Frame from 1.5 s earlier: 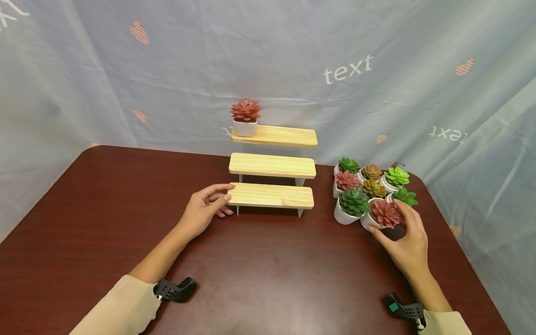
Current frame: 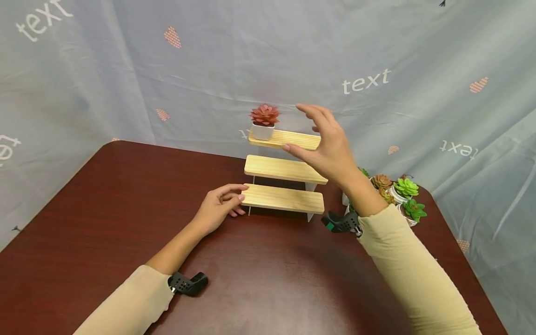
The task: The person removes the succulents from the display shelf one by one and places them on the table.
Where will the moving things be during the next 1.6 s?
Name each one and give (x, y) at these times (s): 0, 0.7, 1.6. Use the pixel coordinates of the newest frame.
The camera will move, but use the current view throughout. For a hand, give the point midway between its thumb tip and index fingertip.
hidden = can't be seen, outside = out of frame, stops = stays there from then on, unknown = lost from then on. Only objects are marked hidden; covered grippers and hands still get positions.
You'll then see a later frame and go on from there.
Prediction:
right hand: (279, 128) (249, 121) unknown

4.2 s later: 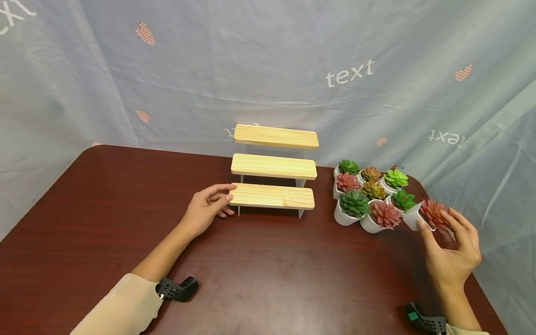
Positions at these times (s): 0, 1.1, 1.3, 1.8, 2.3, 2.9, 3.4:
red succulent in square white pot: (426, 216) (416, 224) (415, 225) (411, 227) (408, 228) (408, 229) hidden
right hand: (418, 216) (408, 223) (405, 224) (401, 225) (397, 226) (395, 226) unknown

